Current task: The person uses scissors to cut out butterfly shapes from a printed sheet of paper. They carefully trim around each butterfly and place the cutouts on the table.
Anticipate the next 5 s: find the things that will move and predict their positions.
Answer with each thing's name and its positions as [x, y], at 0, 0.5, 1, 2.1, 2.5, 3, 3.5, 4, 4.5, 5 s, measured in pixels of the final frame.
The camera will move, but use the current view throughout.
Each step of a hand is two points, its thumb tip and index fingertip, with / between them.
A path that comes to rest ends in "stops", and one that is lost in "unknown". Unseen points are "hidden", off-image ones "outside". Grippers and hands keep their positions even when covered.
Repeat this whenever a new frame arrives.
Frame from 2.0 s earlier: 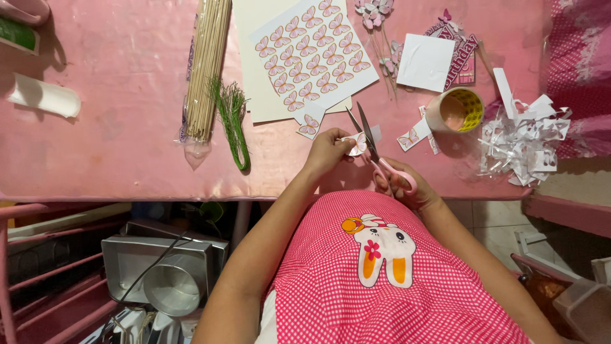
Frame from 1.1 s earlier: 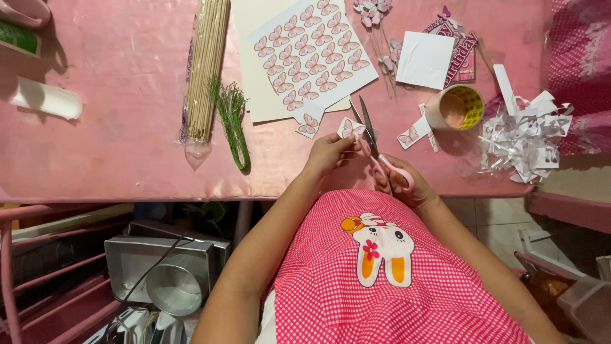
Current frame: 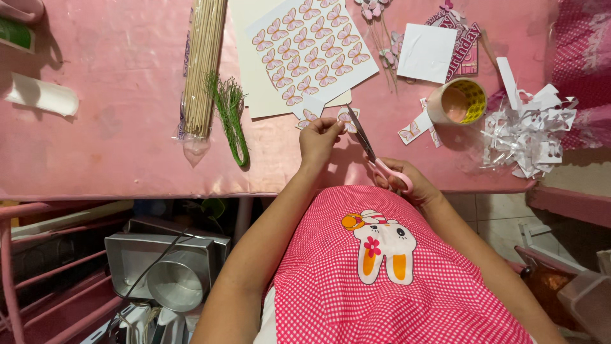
pink-handled scissors: [372, 158] [373, 156] [373, 155] [374, 150] [374, 150] [373, 148] [376, 147] [380, 150] stops
pink paper butterfly cutout: [347, 119] [356, 128] [359, 130] [359, 127] [361, 128] [362, 130] [364, 130] [366, 138] [363, 135] [360, 130]
left hand: [342, 123]/[340, 123] [350, 129]/[348, 128] [353, 131]/[351, 130] [358, 134]/[356, 137] [365, 139]/[361, 145] [364, 140]/[359, 146] [362, 138]/[356, 142] [362, 144]/[356, 146] [358, 140]/[354, 143] [355, 134]/[353, 135]
right hand: [386, 177]/[367, 159] [393, 172]/[366, 160] [393, 171]/[367, 159] [397, 167]/[372, 160] [395, 167]/[372, 159] [389, 167]/[366, 150] [392, 172]/[373, 150] [395, 172]/[373, 149] [396, 174]/[375, 152] [398, 173]/[378, 152]

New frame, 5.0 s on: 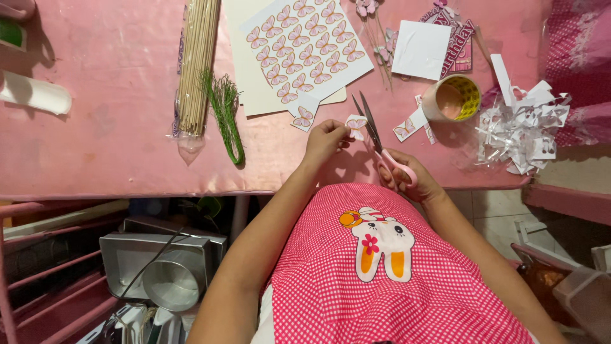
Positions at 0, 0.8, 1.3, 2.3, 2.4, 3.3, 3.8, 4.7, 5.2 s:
left hand: [351, 131]/[349, 132] [360, 139]/[354, 142] [353, 133]/[350, 136] [353, 127]/[356, 132] [353, 128]/[357, 133] [350, 127]/[354, 131] [353, 130]/[358, 135] [353, 124]/[353, 132] [356, 131]/[356, 136]

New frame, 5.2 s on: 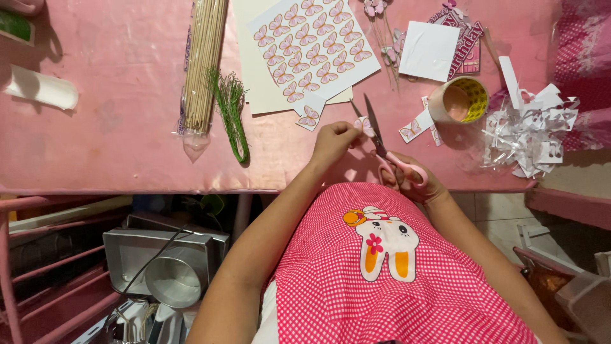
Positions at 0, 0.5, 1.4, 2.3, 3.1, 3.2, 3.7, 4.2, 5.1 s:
left hand: [363, 131]/[362, 137] [368, 136]/[367, 141] [368, 131]/[367, 134] [362, 134]/[360, 136] [361, 138]/[360, 140] [358, 136]/[357, 138] [351, 128]/[353, 130] stops
right hand: [405, 168]/[376, 152] [400, 165]/[378, 146] [388, 167]/[368, 143] [395, 172]/[375, 148] [399, 166]/[373, 144] [398, 168]/[373, 147] [396, 171]/[372, 153] [396, 168]/[373, 162] [399, 166]/[376, 163]

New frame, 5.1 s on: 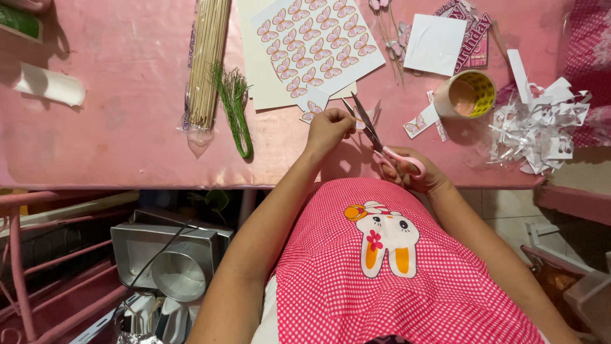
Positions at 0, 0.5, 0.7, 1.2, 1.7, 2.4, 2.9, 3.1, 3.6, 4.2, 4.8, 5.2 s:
pink-handled scissors: [377, 145] [381, 142] [382, 140] [380, 141] [384, 141] [415, 147] [423, 143] [416, 141] [416, 137] [435, 150] [450, 131] [444, 126]
pink paper butterfly cutout: [359, 121] [368, 123] [372, 119] [372, 119] [377, 126] [400, 131] [388, 124] [379, 122] [346, 99] [376, 96] stops
paper scrap with partial butterfly print: [417, 124] [417, 124] [417, 124] [417, 124] [417, 124] [417, 124] [417, 124] [417, 124] [417, 124] [417, 124] [428, 138] [443, 136]
left hand: [354, 120]/[354, 121] [359, 126]/[359, 126] [369, 130]/[366, 131] [370, 130]/[365, 132] [369, 125]/[368, 130] [392, 125]/[391, 131] [381, 122]/[381, 125] [370, 124]/[371, 125] [340, 109]/[341, 109] [375, 104]/[371, 100] [425, 143]/[430, 139] [418, 145]/[427, 137]
right hand: [402, 161]/[380, 159] [407, 158]/[379, 152] [410, 155]/[380, 142] [405, 160]/[378, 148] [403, 163]/[378, 145] [432, 172]/[407, 147] [432, 161]/[421, 147] [420, 166]/[414, 150] [415, 165]/[414, 138] [435, 179]/[436, 156] [442, 157]/[447, 131] [439, 153]/[442, 123]

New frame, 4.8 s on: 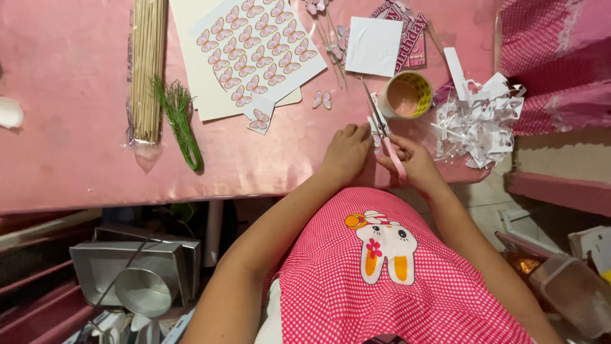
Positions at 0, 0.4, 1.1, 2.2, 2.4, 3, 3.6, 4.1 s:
pink-handled scissors: [384, 134] [378, 130] [315, 141] [293, 148] [294, 148] [296, 147] [290, 144] [298, 146]
pink paper butterfly cutout: [259, 119] [259, 119] [259, 120] [287, 124] [289, 126] [290, 125] [298, 125] [296, 125]
left hand: [367, 146]/[372, 141] [359, 148]/[368, 139] [257, 136]/[240, 124] [279, 133]/[277, 131] [282, 134]/[278, 134] [283, 133]/[283, 133] [301, 135]/[299, 140] [298, 135]/[295, 144]
right hand: [377, 160]/[383, 134] [375, 157]/[377, 126] [311, 167]/[317, 140] [300, 167]/[292, 150] [302, 164]/[293, 148] [310, 163]/[297, 153] [303, 158]/[288, 139] [318, 160]/[301, 145]

